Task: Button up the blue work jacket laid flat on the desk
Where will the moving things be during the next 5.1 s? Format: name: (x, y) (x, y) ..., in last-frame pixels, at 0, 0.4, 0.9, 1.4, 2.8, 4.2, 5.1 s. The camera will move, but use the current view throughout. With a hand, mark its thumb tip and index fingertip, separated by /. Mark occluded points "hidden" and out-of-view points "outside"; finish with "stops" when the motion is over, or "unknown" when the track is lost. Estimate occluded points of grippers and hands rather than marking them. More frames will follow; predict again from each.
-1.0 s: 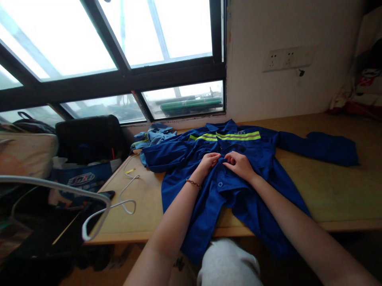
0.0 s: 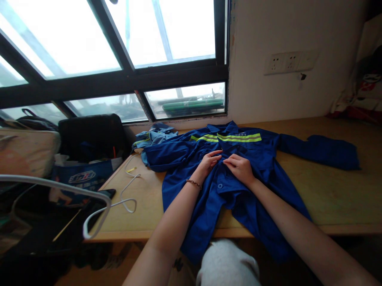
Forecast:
left hand: (221, 157)/(222, 151) (219, 154)/(223, 154) (224, 167)/(226, 161) (220, 161)/(220, 161) (223, 162)/(224, 162) (222, 168)/(226, 159) (225, 166)/(225, 161)
right hand: (226, 163)/(223, 163) (227, 164)/(221, 156) (228, 166)/(224, 164) (233, 159)/(231, 159) (226, 168)/(224, 163) (231, 168)/(224, 168) (229, 164)/(226, 162)

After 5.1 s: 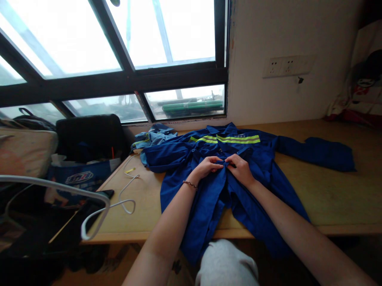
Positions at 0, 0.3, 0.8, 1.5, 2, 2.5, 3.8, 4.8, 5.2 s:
blue work jacket with reflective stripes: (229, 176) (228, 175) (229, 176) (230, 181) (199, 123) (166, 131) (164, 141) stops
left hand: (224, 167)/(224, 163) (223, 168)/(223, 163) (220, 163)/(217, 161) (228, 167)/(223, 150) (184, 108)/(172, 96) (172, 135)/(163, 132) (238, 185)/(243, 177) (237, 186)/(243, 177) unknown
right hand: (228, 165)/(225, 163) (229, 164)/(227, 164) (238, 156)/(239, 157) (226, 164)/(222, 157) (248, 142)/(243, 138) (247, 159)/(243, 160) (242, 162)/(239, 163) (237, 172)/(234, 173) (236, 173)/(233, 173)

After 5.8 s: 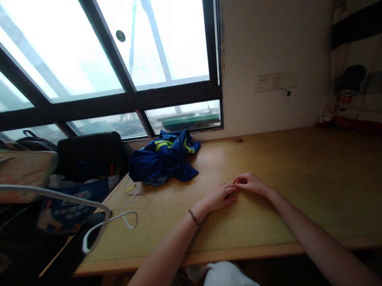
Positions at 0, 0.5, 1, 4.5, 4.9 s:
blue work jacket with reflective stripes: (164, 159) (164, 159) (164, 159) (164, 159) (250, 223)
left hand: (238, 200)/(242, 191) (237, 200)/(242, 190) (197, 170)/(194, 155) unknown
right hand: (236, 186)/(234, 186) (236, 186)/(234, 186) (237, 185)/(235, 185) (315, 265)/(287, 235) (242, 189)/(244, 179)

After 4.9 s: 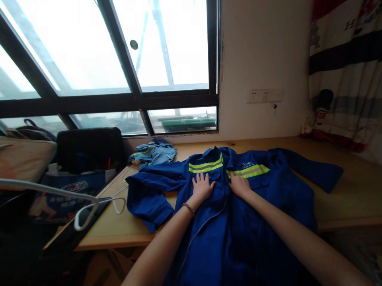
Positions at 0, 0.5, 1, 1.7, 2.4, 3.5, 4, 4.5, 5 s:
blue work jacket with reflective stripes: (233, 211) (224, 197) (225, 195) (227, 197) (223, 197) stops
left hand: (215, 181)/(208, 173) (204, 170)/(206, 162) (228, 170)/(231, 170) (225, 163)/(223, 164) (218, 163)/(217, 163) (218, 165)/(216, 163) (217, 165)/(214, 161) stops
right hand: (229, 181)/(231, 174) (236, 156)/(235, 158) (229, 160)/(231, 159) (228, 159)/(226, 158) (223, 164)/(221, 163) (222, 165)/(219, 163) (223, 163)/(219, 161) (222, 164)/(216, 160) (223, 166)/(216, 157)

